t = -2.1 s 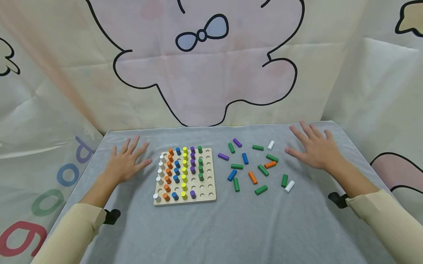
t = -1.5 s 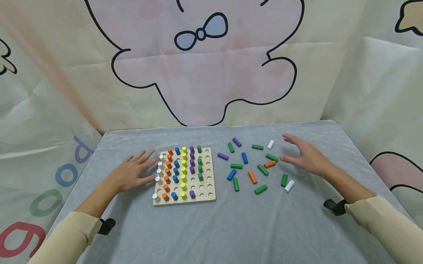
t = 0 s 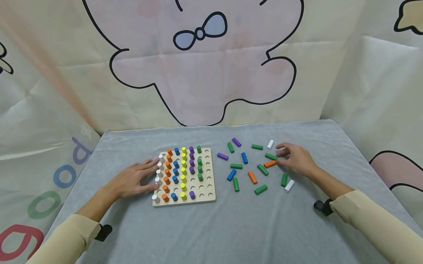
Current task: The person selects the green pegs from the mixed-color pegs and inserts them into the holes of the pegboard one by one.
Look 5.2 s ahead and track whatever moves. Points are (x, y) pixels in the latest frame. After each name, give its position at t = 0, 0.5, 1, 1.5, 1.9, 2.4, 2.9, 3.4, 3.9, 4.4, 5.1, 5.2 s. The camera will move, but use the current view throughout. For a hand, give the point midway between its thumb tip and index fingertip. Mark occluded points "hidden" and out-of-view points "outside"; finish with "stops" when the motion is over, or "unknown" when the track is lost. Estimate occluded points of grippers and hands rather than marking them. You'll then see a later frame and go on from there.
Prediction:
green peg: (271, 157) (271, 156) (270, 154) (269, 152) (267, 150) (255, 144) (235, 141) (220, 142) (213, 146) (207, 147) stops
right hand: (280, 156) (280, 156) (279, 152) (276, 147) (271, 145) (259, 139) (238, 135) (223, 137) (215, 139) (209, 141) (206, 142) (207, 143)

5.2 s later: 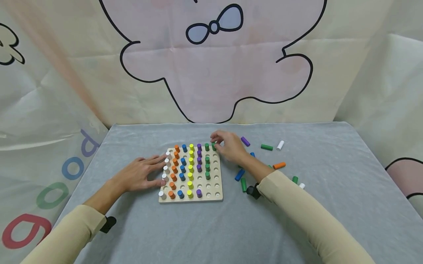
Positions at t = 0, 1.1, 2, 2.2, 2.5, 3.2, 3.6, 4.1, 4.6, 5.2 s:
green peg: (266, 147) (266, 147) (266, 147) (267, 147) (266, 146) (263, 144) (260, 144) (256, 142) (251, 141) (233, 140)
right hand: (215, 142) (267, 138) (275, 146) (275, 146) (275, 143) (270, 138) (264, 138) (259, 140) (253, 139) (234, 135)

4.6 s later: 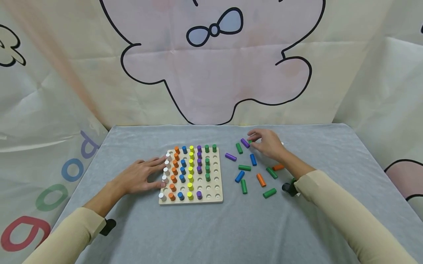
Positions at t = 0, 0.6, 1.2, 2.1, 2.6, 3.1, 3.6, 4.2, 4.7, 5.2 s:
green peg: (251, 143) (233, 141) (216, 145) (208, 153) stops
right hand: (253, 140) (234, 136) (217, 140) (209, 148) (207, 150) (209, 149) (232, 139) (244, 148) stops

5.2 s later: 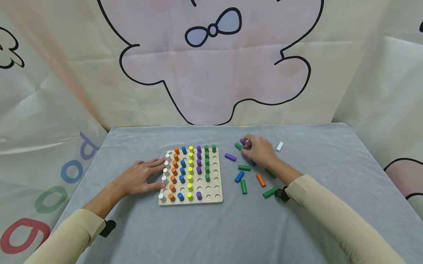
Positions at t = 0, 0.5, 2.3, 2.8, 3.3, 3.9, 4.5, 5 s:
green peg: (239, 146) (245, 147) (217, 151) (215, 153) stops
right hand: (245, 147) (247, 142) (220, 145) (217, 148) (215, 150) (217, 151) (238, 146) (258, 151)

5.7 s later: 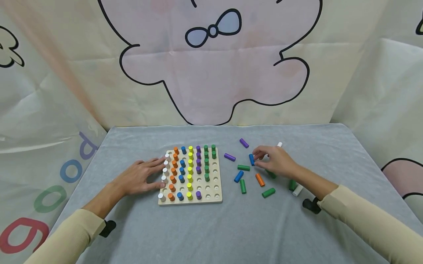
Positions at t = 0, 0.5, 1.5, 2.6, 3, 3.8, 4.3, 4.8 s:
green peg: (243, 167) (243, 167) (243, 164) (235, 162) (223, 159) (214, 161) stops
right hand: (257, 161) (253, 166) (250, 163) (235, 159) (223, 156) (213, 156) stops

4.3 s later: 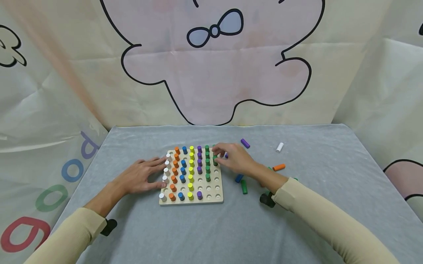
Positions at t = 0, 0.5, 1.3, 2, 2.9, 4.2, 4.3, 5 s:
green peg: hidden hidden hidden (272, 173) (272, 172) (262, 165) (261, 165) (246, 161)
right hand: (216, 156) (216, 157) (236, 158) (272, 166) (277, 175) (264, 162) (262, 162) (245, 161)

